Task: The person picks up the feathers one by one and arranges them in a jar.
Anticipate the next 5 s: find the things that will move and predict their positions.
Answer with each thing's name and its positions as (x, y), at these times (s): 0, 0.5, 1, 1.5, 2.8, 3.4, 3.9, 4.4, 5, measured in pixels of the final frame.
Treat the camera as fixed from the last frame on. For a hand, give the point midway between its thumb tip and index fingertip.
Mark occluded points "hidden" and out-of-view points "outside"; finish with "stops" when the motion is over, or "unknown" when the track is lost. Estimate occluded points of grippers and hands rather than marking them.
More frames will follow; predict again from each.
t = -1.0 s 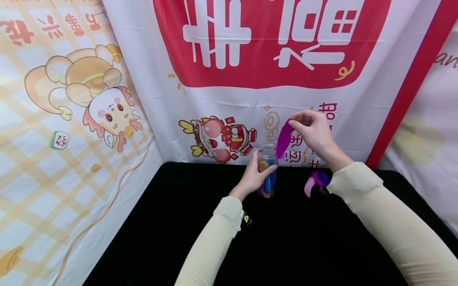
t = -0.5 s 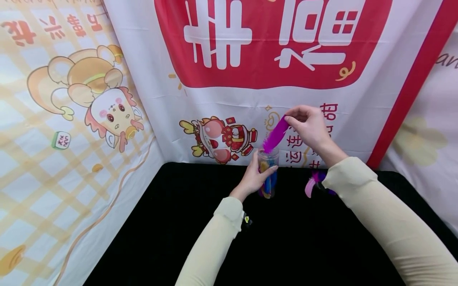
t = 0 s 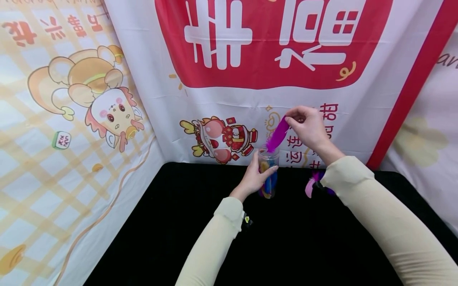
magenta feather: (277, 135) (273, 147) (270, 158) (273, 170) stops
right hand: (282, 117) (273, 128) (266, 144) (266, 145) (294, 155) (308, 158) (315, 162) (320, 167) (325, 176)

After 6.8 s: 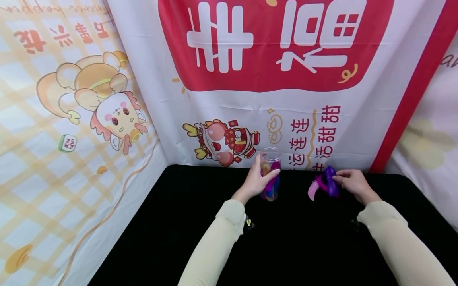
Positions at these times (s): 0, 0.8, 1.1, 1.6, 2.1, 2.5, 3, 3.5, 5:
purple feather: (331, 181) (329, 176) (324, 173) (320, 172) (319, 168) (315, 166) (312, 162) (305, 150) (284, 136)
right hand: (329, 176) (329, 172) (324, 169) (321, 167) (319, 163) (315, 162) (312, 157) (305, 146) (283, 132)

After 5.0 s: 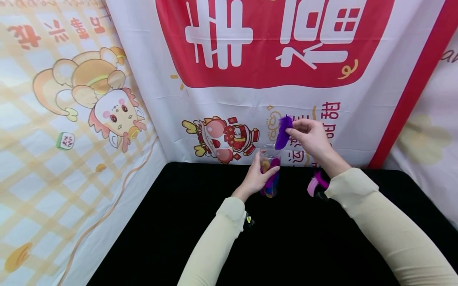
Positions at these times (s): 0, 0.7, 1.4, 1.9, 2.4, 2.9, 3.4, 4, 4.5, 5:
purple feather: (283, 133) (276, 141) (271, 154) (268, 159) stops
right hand: (283, 129) (275, 137) (272, 144) (276, 144) (287, 144) (301, 154) (310, 164) (316, 173) (318, 182) (319, 186)

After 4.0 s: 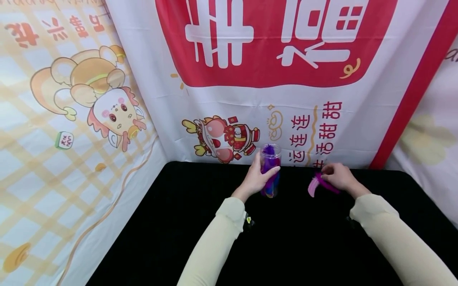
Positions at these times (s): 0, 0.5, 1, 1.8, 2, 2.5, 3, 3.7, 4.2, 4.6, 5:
magenta feather: (326, 184) (321, 180) (319, 182) (324, 183) (324, 181) (322, 177) (312, 170) (300, 150) (286, 135) (276, 137) (274, 142)
right hand: (317, 174) (319, 182) (319, 186) (319, 181) (319, 178) (318, 175) (308, 167) (296, 147) (282, 130) (273, 130) (270, 137)

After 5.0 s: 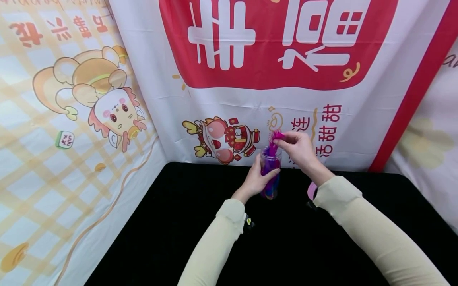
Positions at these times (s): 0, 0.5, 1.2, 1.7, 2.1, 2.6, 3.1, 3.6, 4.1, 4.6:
magenta feather: (274, 144) (275, 155) (273, 166) stops
right hand: (271, 138) (269, 148) (271, 149) (279, 149) (290, 153) (302, 159) (312, 168) (319, 174) (317, 179) (310, 182)

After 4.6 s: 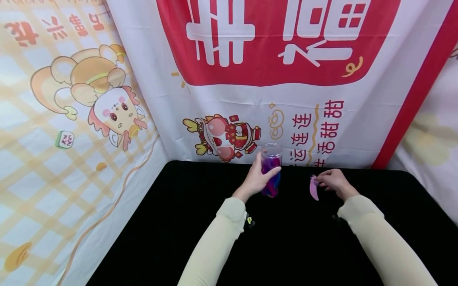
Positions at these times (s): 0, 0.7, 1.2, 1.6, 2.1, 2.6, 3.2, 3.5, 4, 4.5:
light pink feather: (313, 188) (309, 186) (308, 173) (305, 158) (295, 138) (281, 133) (277, 142) (277, 148) (276, 155) (275, 157)
right hand: (312, 180) (301, 180) (304, 165) (303, 149) (296, 129) (283, 125) (277, 134) (276, 139) (273, 147) (273, 148)

